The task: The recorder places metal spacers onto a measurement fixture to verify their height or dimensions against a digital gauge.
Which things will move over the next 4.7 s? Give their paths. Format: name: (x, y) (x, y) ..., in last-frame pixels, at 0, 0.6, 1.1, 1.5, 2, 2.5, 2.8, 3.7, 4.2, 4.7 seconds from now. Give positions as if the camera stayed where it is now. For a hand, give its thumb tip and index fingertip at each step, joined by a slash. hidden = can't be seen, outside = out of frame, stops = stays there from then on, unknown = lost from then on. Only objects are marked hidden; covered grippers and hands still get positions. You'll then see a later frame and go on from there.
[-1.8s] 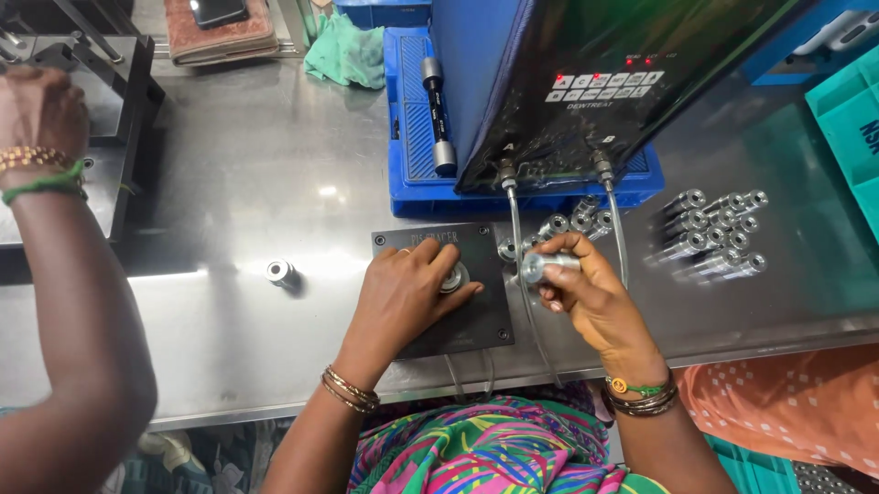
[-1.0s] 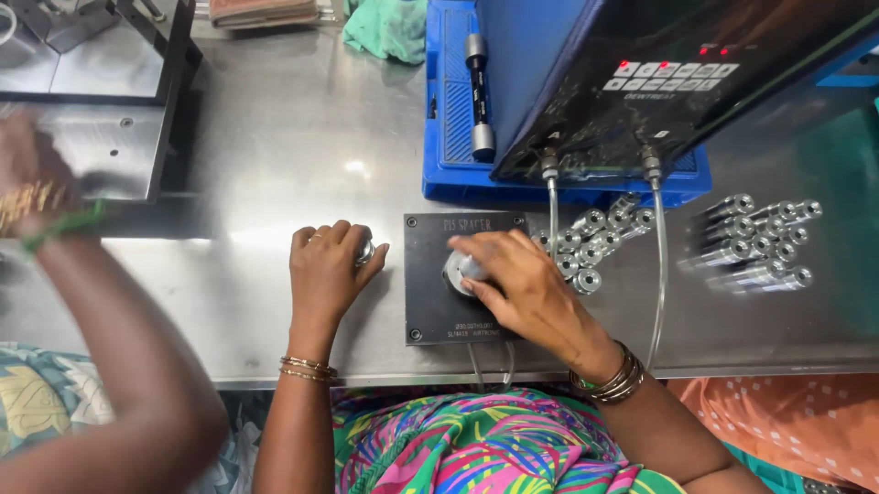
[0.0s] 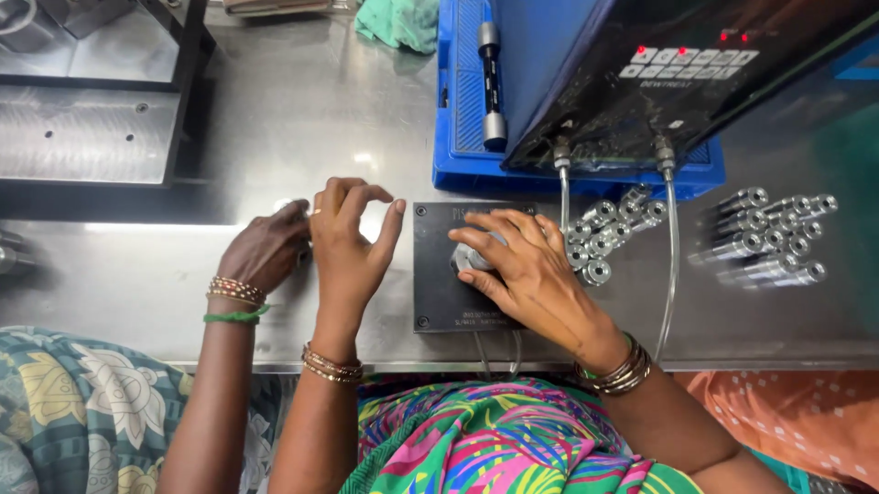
cylindrical metal spacer: (475, 255) (488, 247) (489, 247) (492, 249) (492, 249) hidden hidden (492, 260) (490, 262) (497, 265)
left hand: (405, 203)/(388, 203) (458, 209)/(469, 202) (440, 211)/(465, 204) (430, 213)/(460, 202) (439, 216)/(463, 203) (550, 267)/(535, 251) (553, 250)/(513, 254) (462, 210)/(489, 209) (431, 212)/(432, 202) (447, 225)/(439, 204)
right hand: (464, 277)/(459, 236) (458, 247)/(465, 231) (450, 244)/(467, 247) (452, 243)/(469, 245) (451, 236)/(468, 244) (584, 224)/(545, 203) (570, 239)/(549, 216) (507, 285)/(508, 210) (447, 249)/(455, 250) (463, 263)/(468, 255)

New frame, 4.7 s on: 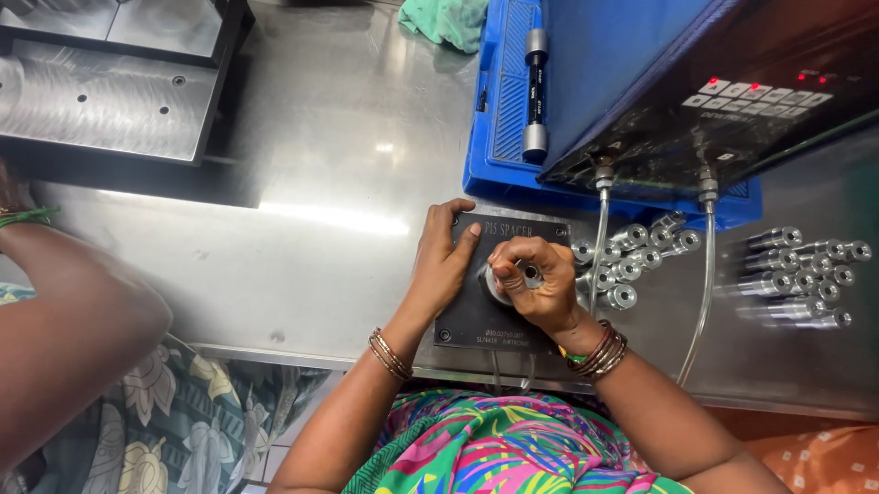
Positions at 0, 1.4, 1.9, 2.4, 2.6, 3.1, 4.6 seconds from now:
cylindrical metal spacer: hidden (589, 259) (569, 266) (529, 277) (529, 277) (551, 280) (348, 221)
left hand: (476, 227)/(470, 205) (539, 256)/(523, 250) (500, 245)/(498, 240) (502, 250)/(499, 245) (499, 248)/(498, 244) (562, 294)/(557, 266) (377, 215)/(343, 217)
right hand: (493, 268)/(498, 260) (622, 225)/(578, 231) (586, 264)/(569, 237) (524, 292)/(516, 238) (521, 300)/(513, 246) (697, 305)/(696, 279) (533, 294)/(537, 244)

